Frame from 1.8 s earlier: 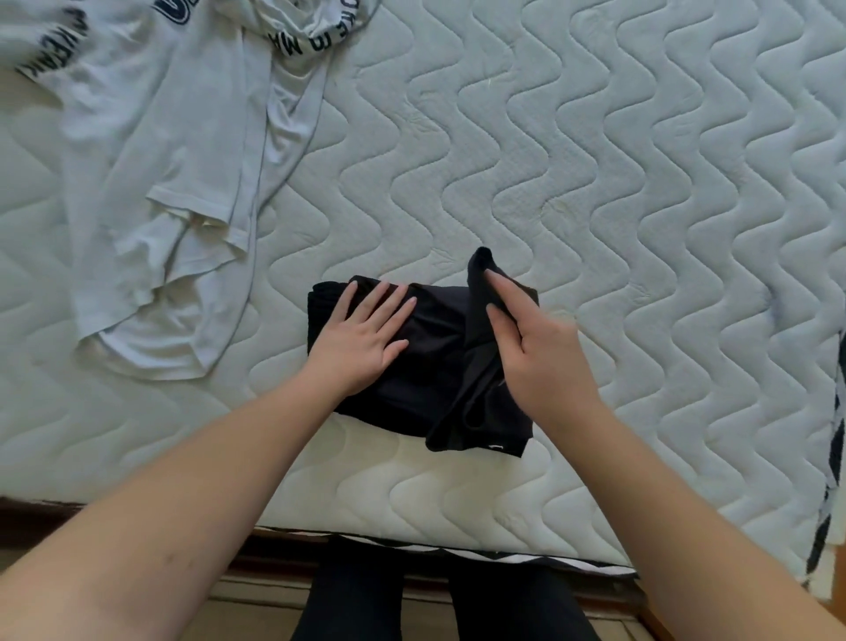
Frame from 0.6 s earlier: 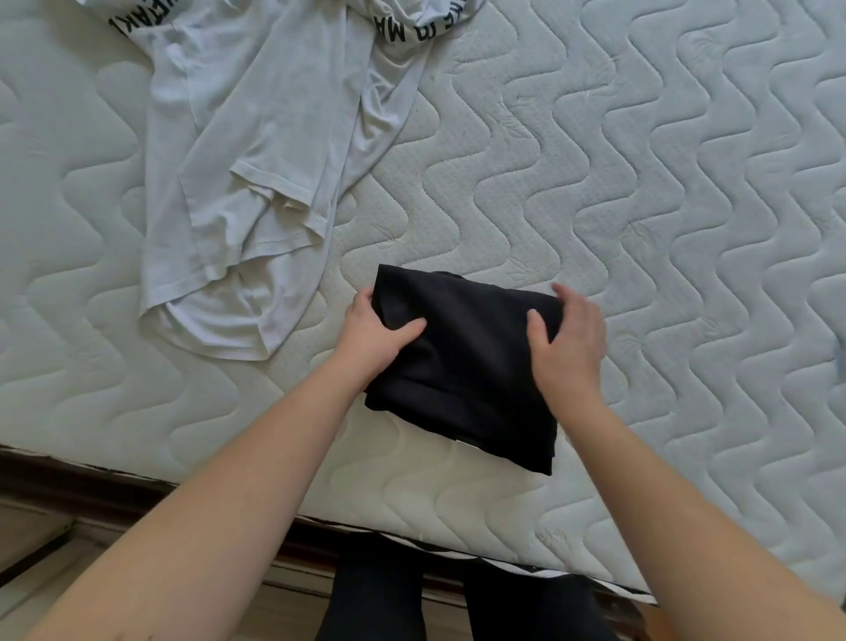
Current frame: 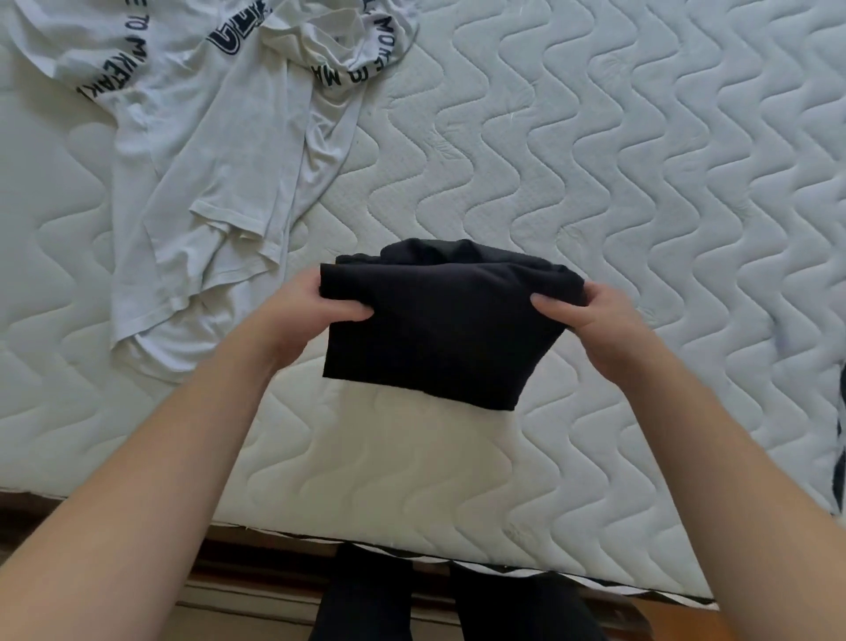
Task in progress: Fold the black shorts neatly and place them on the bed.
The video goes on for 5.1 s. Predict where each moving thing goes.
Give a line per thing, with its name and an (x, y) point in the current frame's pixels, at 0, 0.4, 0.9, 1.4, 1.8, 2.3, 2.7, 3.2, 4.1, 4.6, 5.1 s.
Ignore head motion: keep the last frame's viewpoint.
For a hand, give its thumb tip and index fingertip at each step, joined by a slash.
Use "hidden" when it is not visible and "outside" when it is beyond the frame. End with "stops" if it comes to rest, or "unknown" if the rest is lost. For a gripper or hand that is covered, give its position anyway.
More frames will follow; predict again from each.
black shorts: (443, 324) (506, 258) (493, 319) (491, 315) (487, 318) (484, 320) (485, 319) (509, 325) outside outside outside
left hand: (372, 315)/(383, 281) (392, 296)/(421, 256) (417, 337)/(413, 314) (434, 301)/(421, 282) (446, 280)/(409, 277) (424, 283)/(407, 275) (436, 284)/(420, 286) (457, 307)/(443, 295) outside outside unknown
right hand: (529, 303)/(530, 287) (600, 304)/(606, 274) (577, 366)/(572, 348) (547, 289)/(561, 286) (543, 286)/(574, 249) (513, 283)/(534, 249) (564, 306)/(585, 297) (572, 311)/(587, 306) outside outside outside

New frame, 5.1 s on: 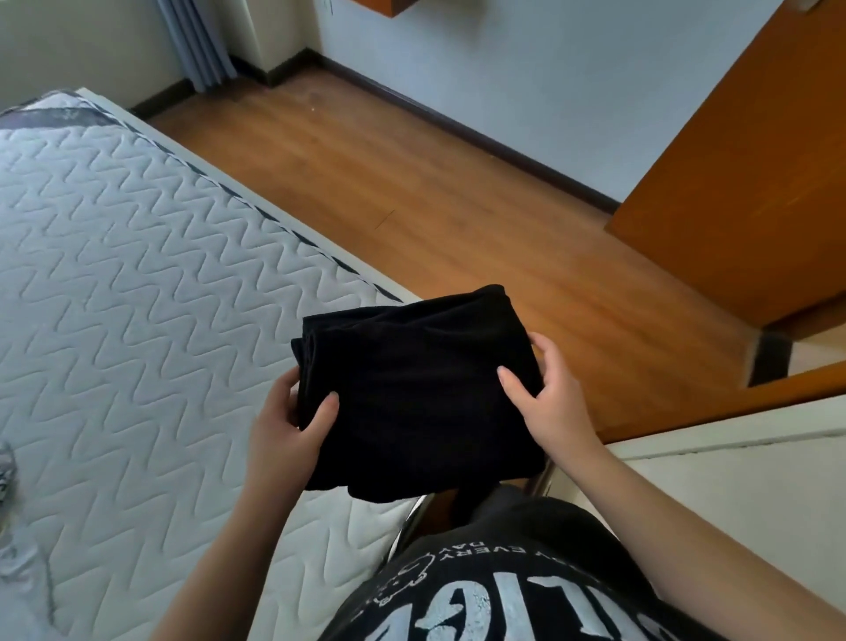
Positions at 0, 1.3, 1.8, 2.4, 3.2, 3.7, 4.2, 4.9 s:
black shorts: (416, 394) (519, 206) (577, 146) (588, 91) (410, 11) outside outside outside
left hand: (336, 395)/(321, 367) (471, 192)/(455, 175) (536, 128)/(518, 121) (552, 78)/(534, 72) (366, 15)/outside outside outside outside
right hand: (498, 368)/(520, 332) (569, 189)/(576, 173) (616, 137)/(620, 126) (620, 79)/(618, 74) outside outside outside outside

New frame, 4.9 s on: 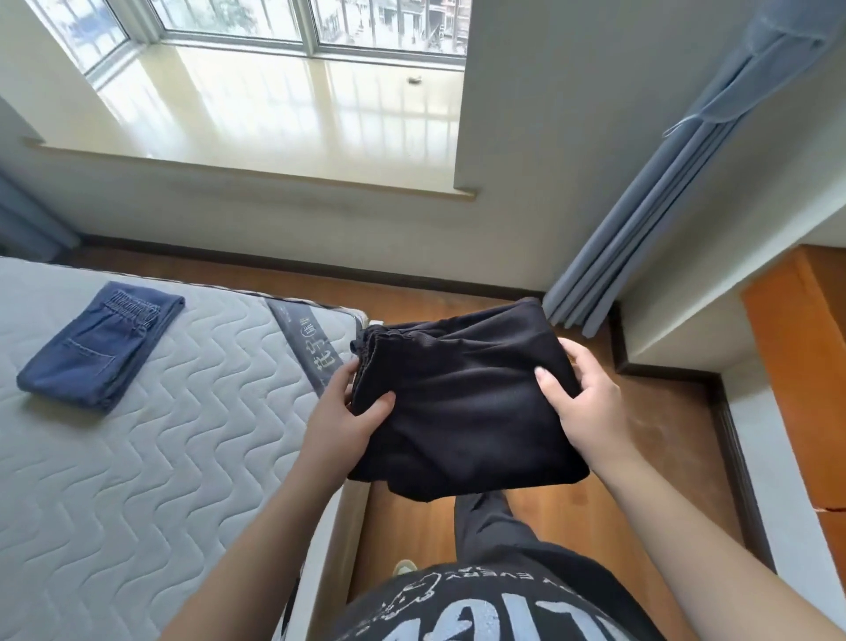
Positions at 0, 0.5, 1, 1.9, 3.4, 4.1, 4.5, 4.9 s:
black shorts: (463, 400) (469, 240) (389, 169) (302, 135) (100, 225) (101, 331) (119, 352) (125, 353)
left hand: (394, 394)/(376, 360) (416, 233)/(404, 207) (338, 167)/(318, 165) (258, 127)/(238, 131) (39, 217)/(12, 232) (32, 340)/(15, 353) (63, 359)/(39, 383) (40, 368)/(29, 386)
right hand: (539, 370)/(546, 342) (524, 205)/(526, 188) (427, 126)/(427, 109) (313, 71)/(304, 62) (77, 162)/(69, 162) (101, 278)/(107, 279) (112, 306)/(116, 302) (79, 303)/(92, 301)

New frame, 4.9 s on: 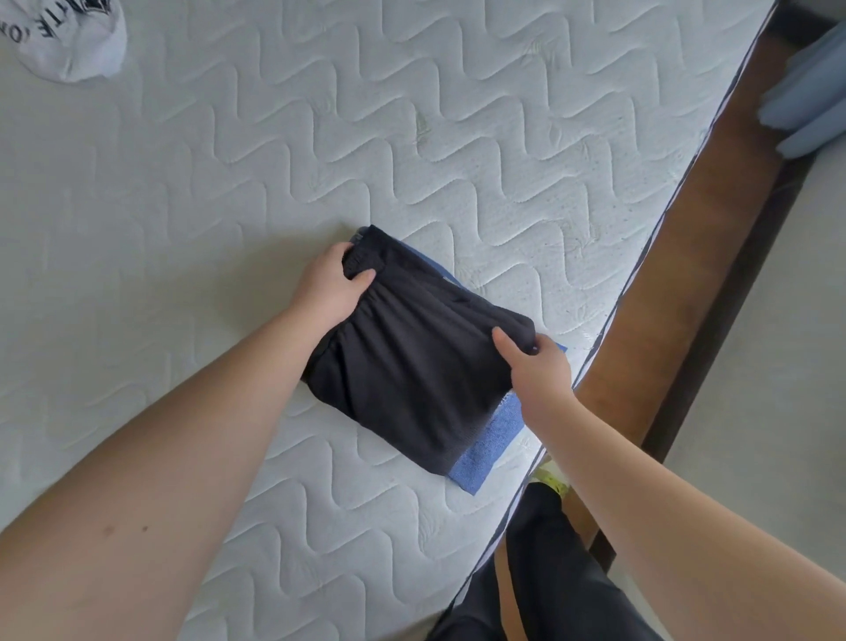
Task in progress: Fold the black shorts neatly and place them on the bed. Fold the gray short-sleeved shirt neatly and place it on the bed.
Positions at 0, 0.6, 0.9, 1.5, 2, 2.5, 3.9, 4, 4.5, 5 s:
black shorts: (416, 354) (418, 357) (416, 349) (407, 341) (404, 309) stops
left hand: (373, 269)/(356, 247) (389, 314)/(392, 276) (399, 343)/(396, 303) (458, 443)/(440, 398) (643, 534)/(614, 464) unknown
right hand: (500, 326)/(510, 337) (458, 335)/(486, 290) (432, 357)/(452, 309) (483, 420)/(497, 371) (731, 535)/(745, 480) unknown

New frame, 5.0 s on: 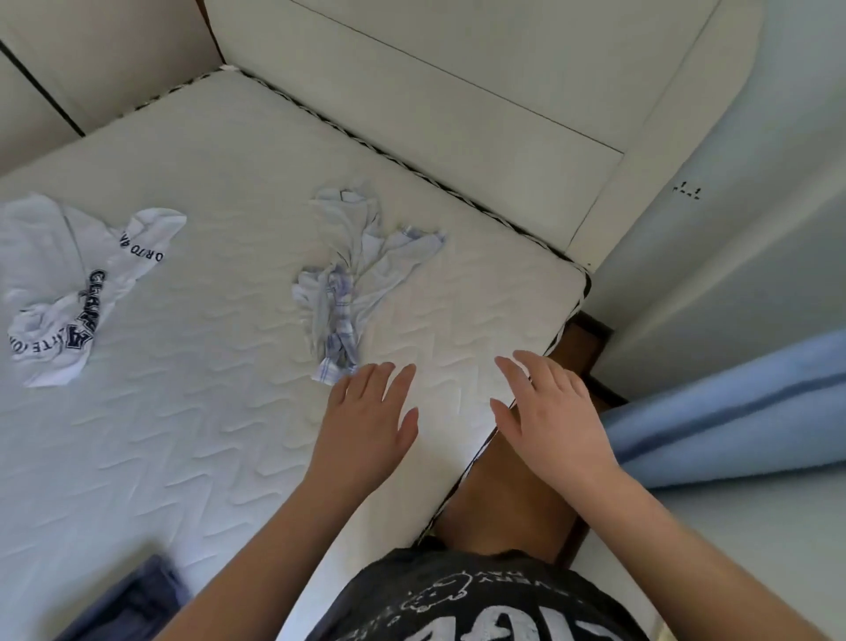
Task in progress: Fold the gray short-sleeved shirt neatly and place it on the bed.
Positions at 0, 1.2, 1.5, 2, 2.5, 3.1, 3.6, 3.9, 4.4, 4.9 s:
gray shirt with blue plaid trim: (354, 275) (354, 275) (354, 275) (351, 270) (353, 272) (366, 275) (368, 292) (359, 289) (348, 283) (364, 338)
left hand: (407, 408)/(400, 373) (357, 326)/(343, 309) (366, 359)/(348, 342) (356, 376)/(347, 368) (359, 384)/(358, 381) (342, 371)/(342, 376) (307, 318)/(310, 324) (262, 242)/(273, 254) (170, 143)/(193, 160) (266, 297)/(271, 290)
right hand: (498, 396)/(509, 364) (378, 279)/(359, 260) (361, 297)/(345, 284) (348, 298)/(341, 297) (405, 301)/(404, 300) (419, 296)/(423, 292) (424, 256)/(416, 251) (410, 196)/(402, 186) (399, 123)/(388, 106) (383, 240)/(377, 234)

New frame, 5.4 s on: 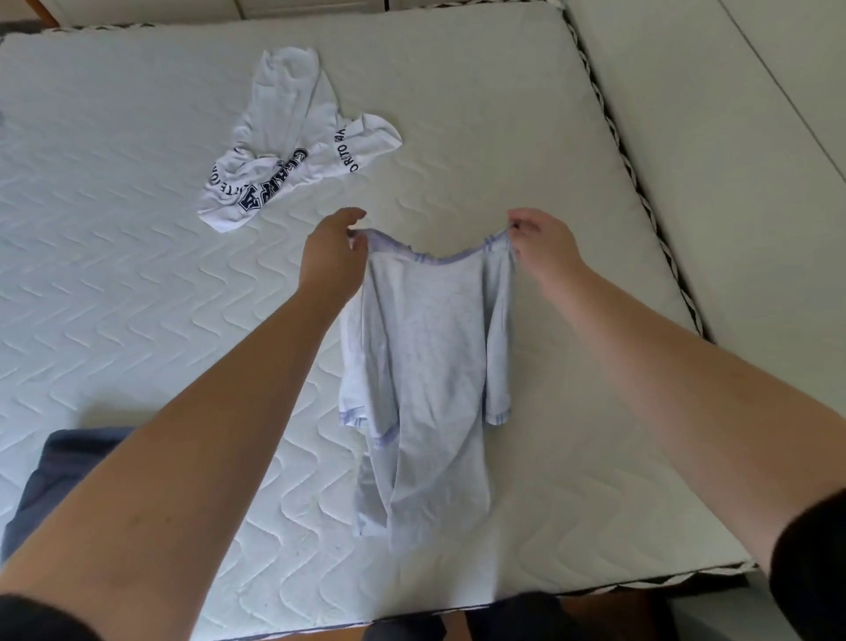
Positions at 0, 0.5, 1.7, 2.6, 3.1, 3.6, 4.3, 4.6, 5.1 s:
gray shirt with blue plaid trim: (426, 377) (430, 375) (427, 406) (421, 425) (425, 453) (447, 476) (459, 495) (447, 483) (419, 464)
left hand: (355, 235)/(361, 216) (404, 464)/(403, 438) (392, 485)/(397, 488) (427, 505)/(439, 494) (375, 475)/(385, 470) (408, 460)/(421, 454) (485, 425)/(491, 427) (469, 436)/(478, 443) (434, 525)/(436, 482)
right hand: (509, 234)/(503, 221) (477, 444)/(478, 437) (471, 493)/(476, 493) (409, 601)/(452, 493) (526, 535)/(523, 541) (562, 549)/(561, 561) (397, 571)/(433, 488) (435, 511)/(439, 511) (443, 545)/(431, 511)

